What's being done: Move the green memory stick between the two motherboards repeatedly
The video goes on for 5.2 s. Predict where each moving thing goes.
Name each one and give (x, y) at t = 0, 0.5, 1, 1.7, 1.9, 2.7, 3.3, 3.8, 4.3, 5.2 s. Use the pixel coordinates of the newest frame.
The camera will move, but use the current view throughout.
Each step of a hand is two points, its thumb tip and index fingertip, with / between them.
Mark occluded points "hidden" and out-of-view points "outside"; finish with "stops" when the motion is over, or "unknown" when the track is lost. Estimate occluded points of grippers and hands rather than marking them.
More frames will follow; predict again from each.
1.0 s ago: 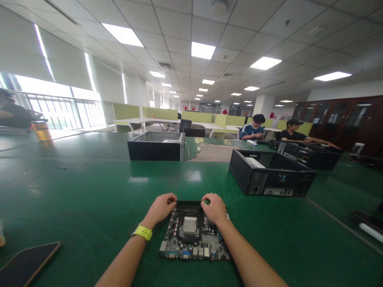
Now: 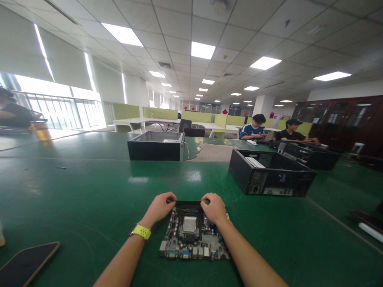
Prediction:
green memory stick: (189, 203) (189, 204) (188, 203) (188, 203) (188, 203) (189, 203) (189, 203) (189, 203) (188, 203) (112, 182)
left hand: (175, 204)/(176, 204) (174, 204)/(175, 204) (174, 203)/(175, 204) (174, 203)/(175, 204) (174, 203)/(176, 204) (175, 203)/(176, 204) (175, 203)/(175, 204) (175, 203)/(176, 204) (174, 203)/(176, 204) (212, 232)/(211, 225)

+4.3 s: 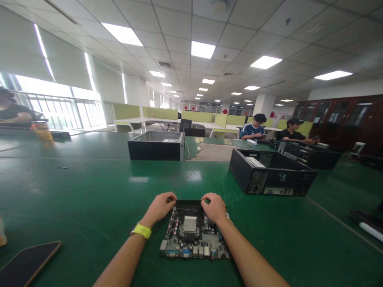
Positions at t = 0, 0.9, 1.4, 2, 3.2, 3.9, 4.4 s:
green memory stick: (189, 203) (111, 182) stops
loose black motherboard: (194, 232) (194, 232) (197, 230) (182, 209) (114, 195) stops
left hand: (175, 202)/(176, 203) (212, 231)/(211, 224) (223, 271)/(224, 251) (199, 228)/(201, 220) (133, 201)/(134, 198) stops

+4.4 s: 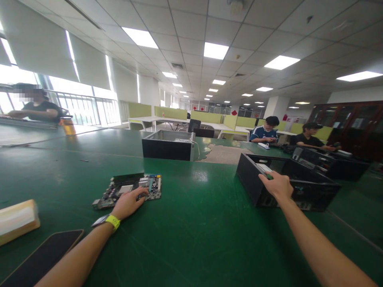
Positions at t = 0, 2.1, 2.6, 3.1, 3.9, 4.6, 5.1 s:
open black computer case with blue fan: (285, 183) (230, 233) stops
left hand: (145, 198)/(148, 193) (208, 207)/(209, 208) unknown
right hand: (260, 175)/(266, 173) (226, 202)/(225, 198) (227, 204)/(225, 200) (227, 203)/(226, 198) (220, 187)/(221, 180) (226, 180)/(226, 177) (218, 180)/(217, 169)

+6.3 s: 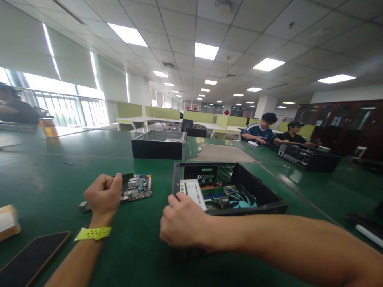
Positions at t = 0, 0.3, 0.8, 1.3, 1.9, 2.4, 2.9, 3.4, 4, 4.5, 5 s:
green memory stick: (127, 176) (127, 176) (127, 176) (127, 176) (127, 176) (127, 176) (127, 176) (182, 197) stops
loose black motherboard: (124, 191) (124, 191) (124, 191) (124, 191) (120, 192) (159, 201) (188, 222) stops
open black computer case with blue fan: (226, 203) (238, 185) (258, 169) stops
left hand: (120, 177)/(111, 191) (124, 177)/(113, 192) (141, 181)/(130, 190) (142, 196)/(140, 189) (133, 196)/(135, 194) (169, 210)/(174, 208) (207, 243)/(209, 242) (170, 200)/(168, 202) (172, 201)/(171, 197) stops
right hand: (161, 232)/(171, 225) (200, 192)/(205, 191) (236, 169)/(234, 167) (239, 170)/(237, 166) (239, 170)/(236, 166) (209, 183)/(207, 176) (201, 202)/(199, 195) (200, 204)/(199, 193) stops

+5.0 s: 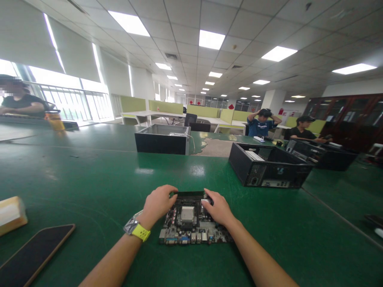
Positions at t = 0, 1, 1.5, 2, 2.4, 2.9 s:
green memory stick: (190, 195) (113, 167) stops
loose black motherboard: (194, 220) (181, 204) (132, 183) (115, 181) (112, 181) (112, 181)
open black computer case with blue fan: (269, 166) (269, 166) (269, 166) (268, 164) (263, 167) (236, 213)
left hand: (176, 195)/(177, 192) (197, 218)/(198, 210) (148, 185)/(147, 182) (132, 186)/(129, 180) (147, 181)/(145, 174) (212, 161)/(207, 160)
right hand: (204, 202)/(204, 190) (216, 190)/(217, 183) (223, 185)/(225, 178) (248, 161)/(258, 157) (242, 167)/(252, 163) (177, 241)/(195, 206)

